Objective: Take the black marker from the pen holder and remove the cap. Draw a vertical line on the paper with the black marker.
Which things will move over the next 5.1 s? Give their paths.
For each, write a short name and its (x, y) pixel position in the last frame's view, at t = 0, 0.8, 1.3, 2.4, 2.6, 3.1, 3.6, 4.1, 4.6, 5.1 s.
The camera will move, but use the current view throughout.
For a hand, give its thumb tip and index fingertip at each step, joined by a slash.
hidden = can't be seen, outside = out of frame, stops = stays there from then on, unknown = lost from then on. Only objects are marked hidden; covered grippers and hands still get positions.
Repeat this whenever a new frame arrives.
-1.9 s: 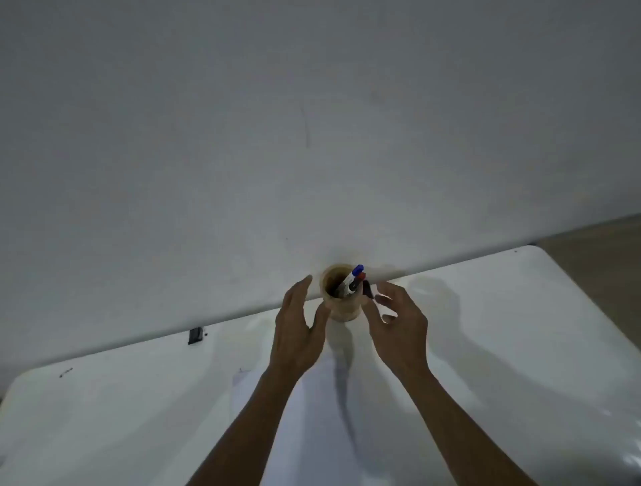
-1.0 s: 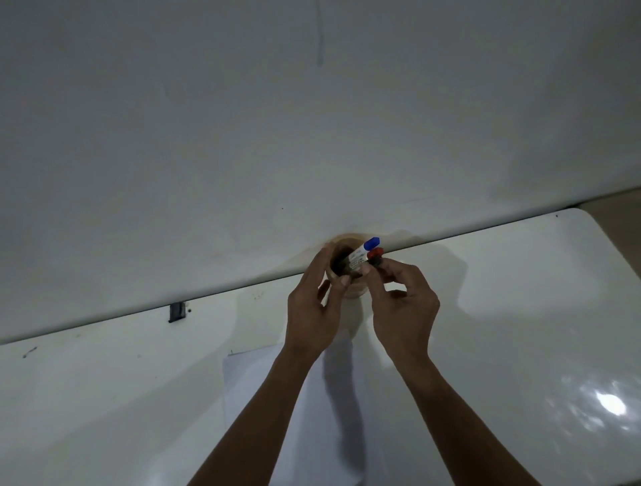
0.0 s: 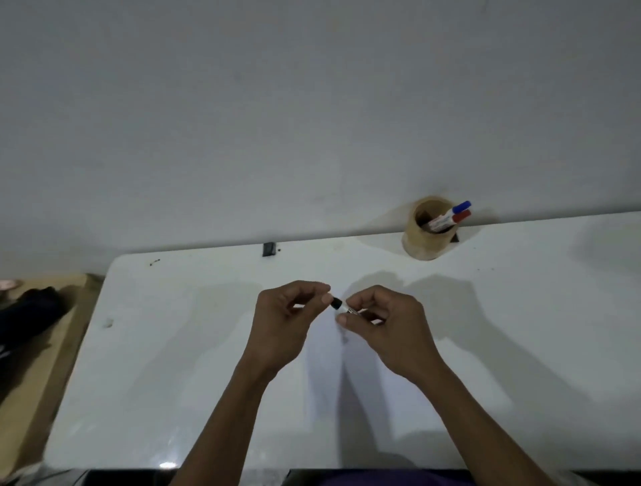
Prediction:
black marker: (351, 312) (317, 335) (358, 288) (341, 293) (343, 294) (342, 293) (343, 295) (342, 289) (344, 289) (369, 315)
black marker cap: (335, 303) (269, 348) (257, 306) (253, 295) (253, 295) (253, 295) (253, 295) (253, 295) (266, 305) (282, 317)
left hand: (327, 296)/(331, 292) (275, 352)/(277, 347) (262, 306)/(258, 309) (311, 346)/(303, 321) (311, 347)/(304, 317) (312, 351)/(303, 317) (312, 351)/(302, 317) (311, 349)/(302, 317) (261, 301)/(258, 286) (282, 320)/(286, 315)
right hand: (338, 318)/(347, 310) (300, 332)/(299, 332) (345, 287)/(345, 288) (318, 298)/(323, 294) (318, 295)/(326, 296) (317, 293)/(326, 293) (317, 296)/(325, 298) (317, 291)/(325, 288) (319, 294)/(324, 288) (356, 312)/(352, 309)

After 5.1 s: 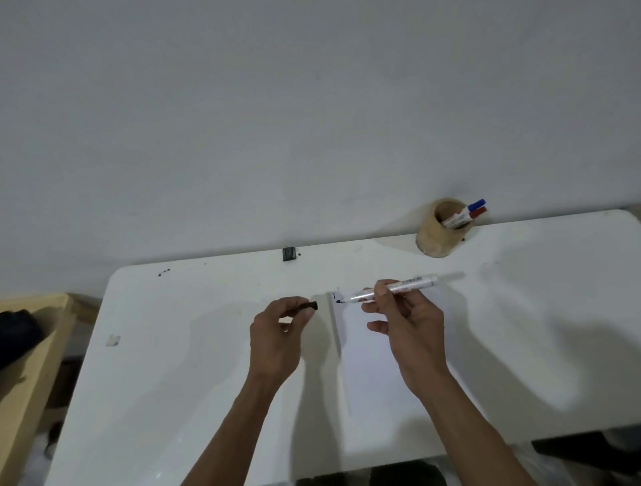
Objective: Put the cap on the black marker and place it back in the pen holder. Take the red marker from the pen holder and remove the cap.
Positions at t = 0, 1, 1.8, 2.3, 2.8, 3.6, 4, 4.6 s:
black marker: (391, 289) (492, 296) (455, 202) (429, 213) (425, 223) stops
black marker cap: (309, 306) (449, 305) (484, 177) (446, 200) (437, 215) stops
red marker: (466, 219) (466, 219) (466, 219) (466, 219) (466, 219) (465, 215) (480, 279) (416, 374)
red marker cap: (478, 212) (478, 212) (478, 212) (478, 212) (478, 212) (479, 242) (480, 263) (389, 380)
left hand: (307, 312)/(309, 307) (442, 309)/(453, 306) (431, 238)/(402, 215) (436, 233)/(424, 208) (435, 231)/(420, 207) (433, 237)/(426, 208) (431, 268)/(420, 262) (387, 375)/(396, 381)
right hand: (380, 287)/(375, 287) (501, 296)/(511, 276) (464, 194)/(488, 166) (441, 203)/(446, 194) (446, 201)/(444, 200) (514, 182)/(514, 194) (483, 270)/(506, 260) (446, 410)/(455, 393)

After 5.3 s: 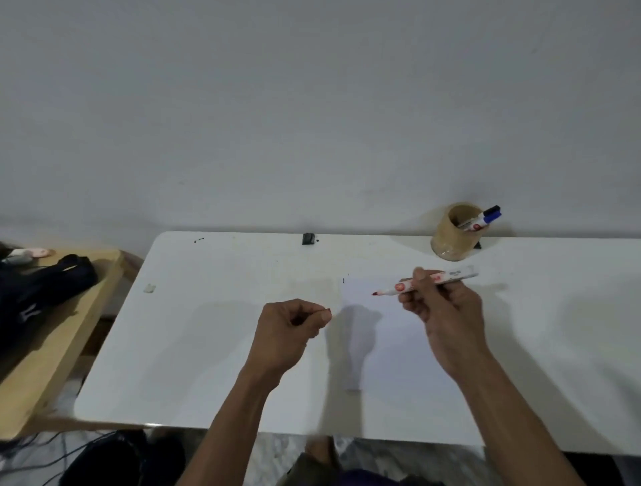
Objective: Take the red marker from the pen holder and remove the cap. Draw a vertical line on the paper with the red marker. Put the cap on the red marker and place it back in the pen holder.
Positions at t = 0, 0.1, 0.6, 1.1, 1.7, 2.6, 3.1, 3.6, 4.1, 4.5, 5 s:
red marker: (428, 282) (423, 277) (403, 294) (403, 285) (385, 280) (383, 283) (383, 284) (399, 263) (394, 264) (375, 258) (365, 267)
red marker cap: (343, 305) (336, 299) (308, 276) (308, 277) (308, 277) (308, 277) (308, 277) (309, 274) (310, 271) (311, 267) (312, 278)
left hand: (327, 313)/(327, 317) (311, 302)/(309, 305) (308, 278)/(305, 281) (334, 305)/(323, 291) (349, 326)/(342, 298) (349, 329)/(341, 298) (349, 328)/(341, 297) (319, 286)/(308, 267) (307, 272)/(304, 278) (308, 270)/(312, 266) (305, 279)/(311, 275)
right hand: (418, 272)/(409, 279) (413, 269)/(406, 274) (391, 285)/(389, 290) (378, 279)/(383, 276) (363, 275)/(370, 277) (360, 278)/(367, 281) (360, 280)/(366, 282) (374, 263)/(380, 255) (379, 264)/(388, 259) (366, 250)/(364, 251) (350, 264)/(350, 264)

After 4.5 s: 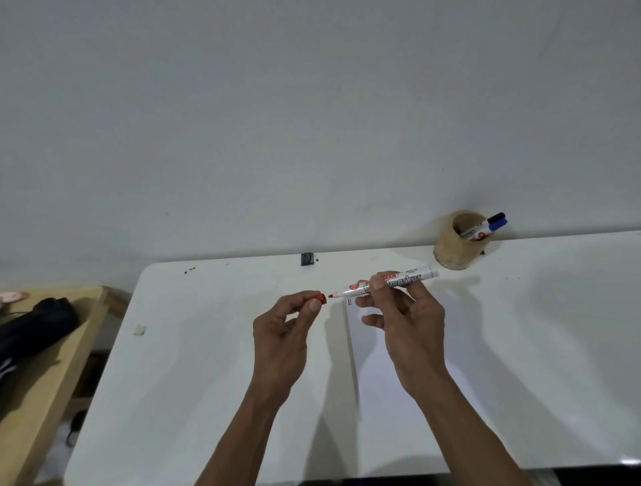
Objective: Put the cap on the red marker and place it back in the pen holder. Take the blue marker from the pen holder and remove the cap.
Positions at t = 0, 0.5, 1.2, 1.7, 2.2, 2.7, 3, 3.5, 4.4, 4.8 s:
red marker: (386, 284) (377, 295) (373, 304) (485, 255) (513, 195) (477, 223) stops
red marker cap: (319, 299) (322, 312) (340, 297) (491, 221) (540, 179) (487, 216) (494, 217) stops
blue marker: (484, 231) (484, 231) (484, 231) (484, 231) (484, 231) (484, 231) (484, 231) (496, 220) (430, 299) (387, 323)
blue marker cap: (498, 224) (498, 224) (498, 224) (498, 224) (498, 224) (498, 224) (498, 224) (517, 211) (416, 291) (337, 326)
left hand: (315, 302)/(320, 297) (314, 315)/(320, 309) (336, 290)/(343, 296) (442, 251)/(424, 240) (490, 239)/(482, 206) (485, 238)/(476, 207) (484, 239)/(475, 206) (483, 239)/(475, 204) (412, 287)/(414, 282) (331, 321)/(336, 320)
right hand: (377, 279)/(374, 279) (363, 297)/(362, 295) (400, 310)/(410, 309) (476, 257)/(502, 202) (515, 189)/(552, 170) (497, 204)/(495, 210) (498, 213)/(507, 218) (507, 208)/(517, 213) (413, 307)/(424, 279) (387, 330)/(399, 311)

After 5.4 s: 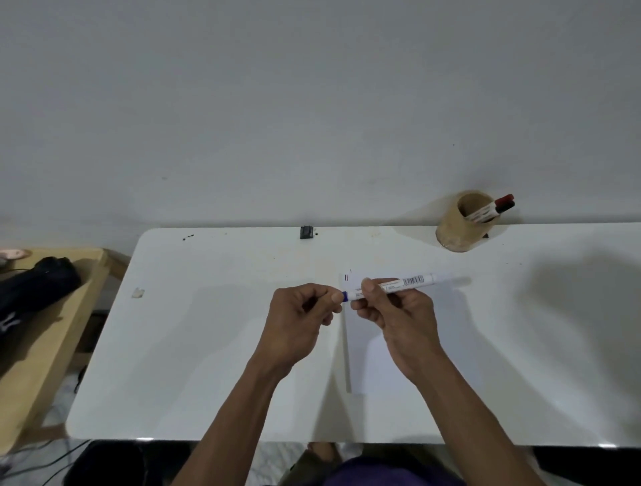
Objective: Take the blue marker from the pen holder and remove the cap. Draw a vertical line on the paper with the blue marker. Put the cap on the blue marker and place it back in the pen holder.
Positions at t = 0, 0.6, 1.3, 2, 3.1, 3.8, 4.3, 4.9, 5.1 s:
blue marker: (389, 287) (416, 264) (400, 271) (384, 271) (386, 268) (413, 258) (399, 258) (359, 305) (359, 309)
blue marker cap: (342, 297) (305, 273) (310, 270) (310, 270) (310, 270) (311, 272) (307, 273) (302, 307) (302, 311)
left hand: (337, 293)/(342, 301) (305, 276)/(305, 276) (350, 318)/(341, 296) (349, 327)/(340, 296) (350, 326)/(340, 296) (311, 272)/(308, 262) (307, 278)/(311, 274) (299, 310)/(310, 305) (301, 312)/(312, 309)
right hand: (368, 282)/(361, 288) (395, 267)/(393, 269) (372, 279)/(378, 272) (358, 273)/(367, 274) (360, 273)/(371, 272) (389, 262)/(402, 258) (384, 254)/(383, 258) (344, 293)/(341, 299) (345, 295)/(341, 302)

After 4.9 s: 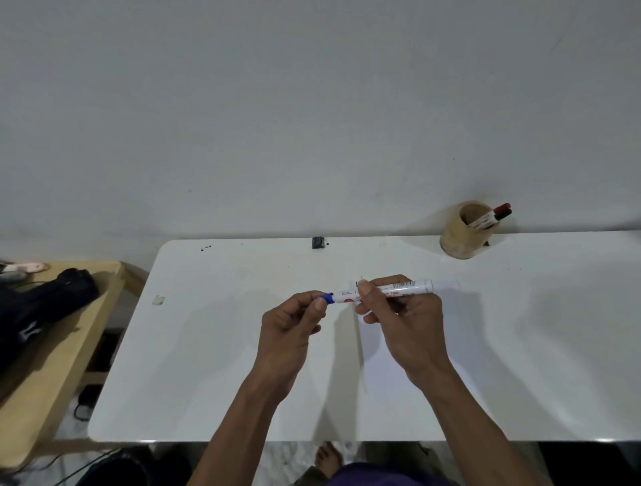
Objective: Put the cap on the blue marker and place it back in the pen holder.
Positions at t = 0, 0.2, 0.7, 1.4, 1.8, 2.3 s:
blue marker: (381, 292) (382, 294) (360, 296) (525, 221) (517, 183) (486, 211)
blue marker cap: (327, 299) (328, 301) (324, 286) (552, 196) (542, 168) hidden
left hand: (325, 301)/(333, 299) (327, 301)/(336, 301) (318, 280)/(327, 287) (448, 245)/(430, 236) (489, 233)/(454, 205) (492, 229)/(482, 197)
right hand: (366, 283)/(362, 291) (366, 286)/(362, 294) (383, 307)/(394, 300) (511, 227)/(561, 187) (523, 178)/(549, 164) (499, 197)/(503, 201)

